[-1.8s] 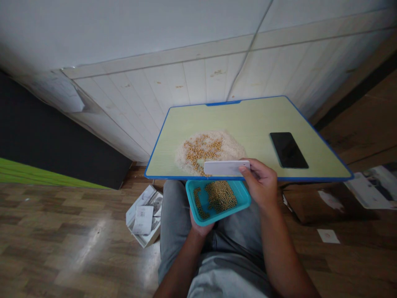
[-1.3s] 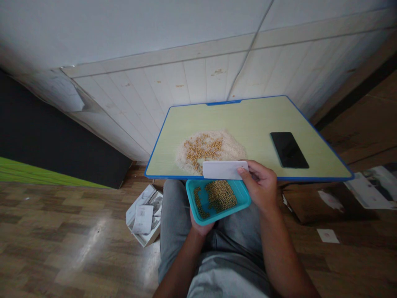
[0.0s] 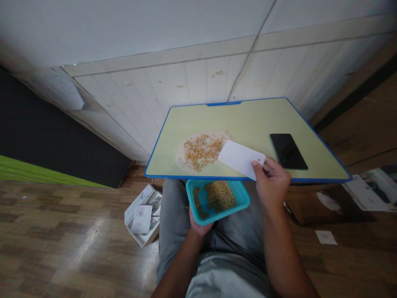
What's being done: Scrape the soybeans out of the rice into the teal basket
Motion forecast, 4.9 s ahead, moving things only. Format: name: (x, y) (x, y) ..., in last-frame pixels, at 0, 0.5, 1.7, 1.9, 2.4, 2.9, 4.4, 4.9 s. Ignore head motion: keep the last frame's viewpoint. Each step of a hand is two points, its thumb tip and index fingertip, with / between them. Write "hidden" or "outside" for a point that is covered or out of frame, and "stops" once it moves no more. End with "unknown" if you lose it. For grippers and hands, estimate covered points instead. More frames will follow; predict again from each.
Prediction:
white plastic scraper card: (241, 159) (242, 158) (227, 169) (233, 162) (249, 161) hidden (251, 150) (251, 151)
right hand: (250, 160)/(251, 157) (252, 160)/(251, 158) (238, 167)/(237, 165) (243, 164)/(243, 162) (262, 156)/(260, 157) unknown

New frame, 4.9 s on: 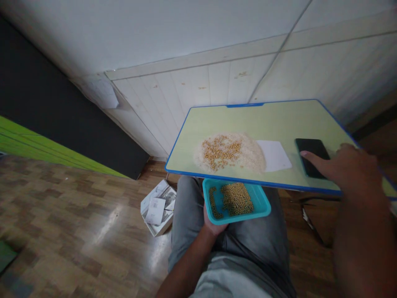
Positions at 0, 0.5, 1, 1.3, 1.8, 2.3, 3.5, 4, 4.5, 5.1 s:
right hand: (303, 155)/(329, 150) (298, 159)/(318, 158) (326, 154)/(325, 152) (334, 156)/(327, 149) (337, 157)/(328, 151) (314, 160)/(309, 155) (350, 171)/(329, 164) (352, 173)/(335, 162) (351, 162)/(335, 152) (338, 149)/(325, 143)

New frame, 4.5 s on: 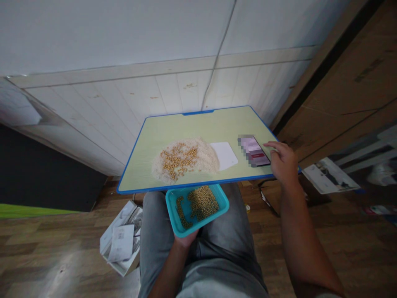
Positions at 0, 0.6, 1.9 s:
right hand: (270, 152)/(261, 147) (262, 144)/(254, 140) (260, 146)/(251, 141)

